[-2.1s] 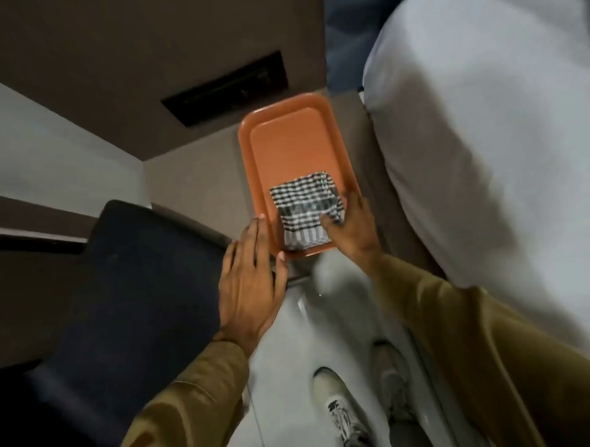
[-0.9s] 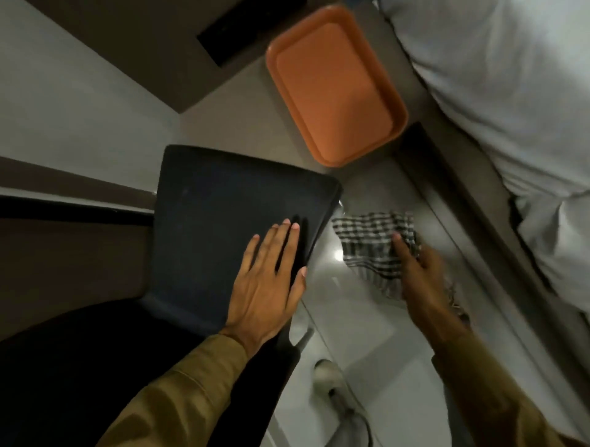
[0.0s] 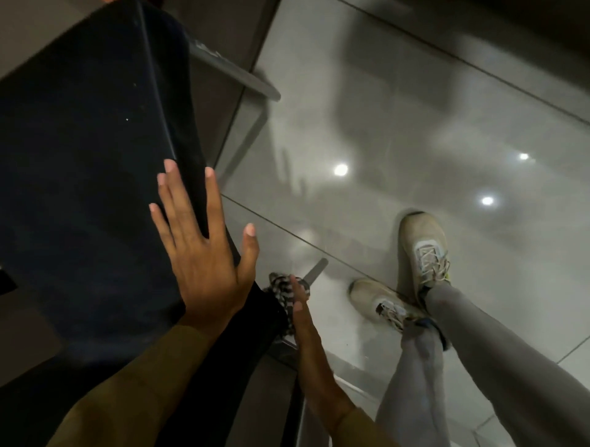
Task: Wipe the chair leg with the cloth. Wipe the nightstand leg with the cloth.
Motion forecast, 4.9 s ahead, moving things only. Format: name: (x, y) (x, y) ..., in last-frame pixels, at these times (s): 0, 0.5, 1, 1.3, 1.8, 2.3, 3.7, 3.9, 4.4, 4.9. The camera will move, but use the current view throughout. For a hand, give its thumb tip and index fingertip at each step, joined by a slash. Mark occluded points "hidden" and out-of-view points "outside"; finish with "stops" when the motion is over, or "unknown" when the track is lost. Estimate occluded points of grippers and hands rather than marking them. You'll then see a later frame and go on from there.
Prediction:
black and white checkered cloth: (287, 295) (289, 281) (300, 279) (295, 277) (292, 281) (287, 280) (291, 263) (313, 130) (197, 12) (190, 7)
left hand: (242, 218)/(197, 170) (243, 216)/(196, 171) (242, 218)/(188, 172) (241, 219)/(189, 175) (242, 218)/(191, 173) (242, 219)/(193, 175) (212, 161)/(170, 102) outside outside outside
right hand: (294, 302)/(291, 273) (299, 286)/(295, 267) (312, 278)/(300, 269) (306, 269)/(307, 256) (302, 280)/(304, 261) (295, 293)/(295, 271) (304, 245)/(298, 251) (328, 125)/(319, 134) (187, 15)/(186, 8) (185, 16)/(184, 13)

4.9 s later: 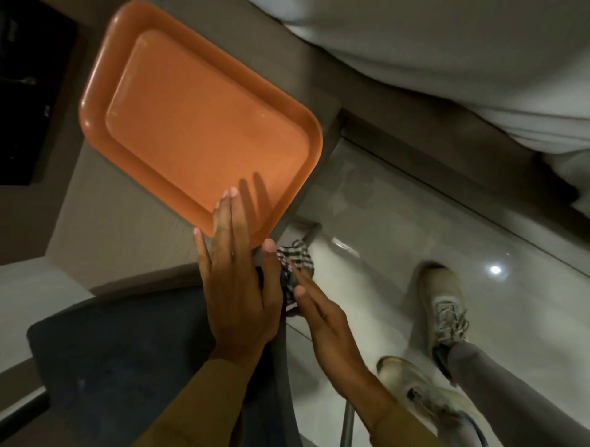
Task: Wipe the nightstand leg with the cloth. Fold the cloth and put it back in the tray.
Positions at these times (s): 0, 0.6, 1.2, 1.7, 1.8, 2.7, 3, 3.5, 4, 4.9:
black and white checkered cloth: (294, 265) (290, 268) (293, 256) (290, 256) (293, 256) (298, 233) (291, 262) (291, 262) (323, 179) (140, 51)
left hand: (263, 240)/(232, 196) (261, 241)/(235, 199) (263, 240)/(234, 198) (264, 239)/(235, 197) (265, 239)/(236, 196) (259, 238)/(232, 193) (262, 241)/(233, 197) (265, 240)/(233, 196) (206, 162)/(266, 162) (70, 41)/(5, 54)
right hand: (294, 284)/(285, 261) (288, 284)/(290, 263) (289, 273)/(285, 251) (294, 252)/(284, 235) (289, 256)/(271, 241) (305, 220)/(293, 218) (289, 256)/(272, 240) (297, 248)/(285, 245) (356, 43)/(280, 160) (172, 5)/(149, 5)

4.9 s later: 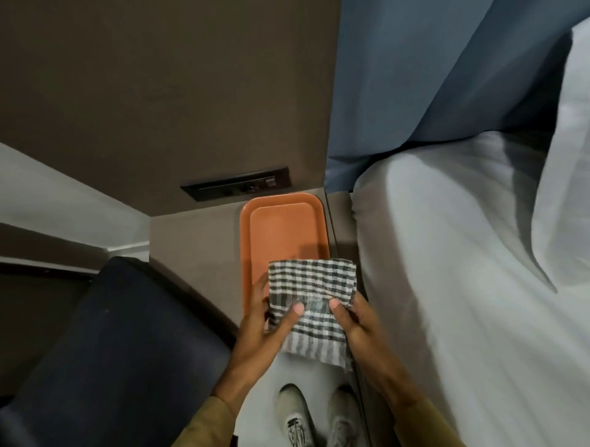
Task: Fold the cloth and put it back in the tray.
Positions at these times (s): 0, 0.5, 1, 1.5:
black and white checkered cloth: (312, 306) (289, 297) (285, 295) (284, 300)
left hand: (303, 304)/(282, 271) (276, 315)/(269, 289) (276, 320)/(265, 289) unknown
right hand: (329, 299)/(324, 282) (291, 292)/(312, 276) (297, 302)/(302, 277) (306, 316)/(308, 301)

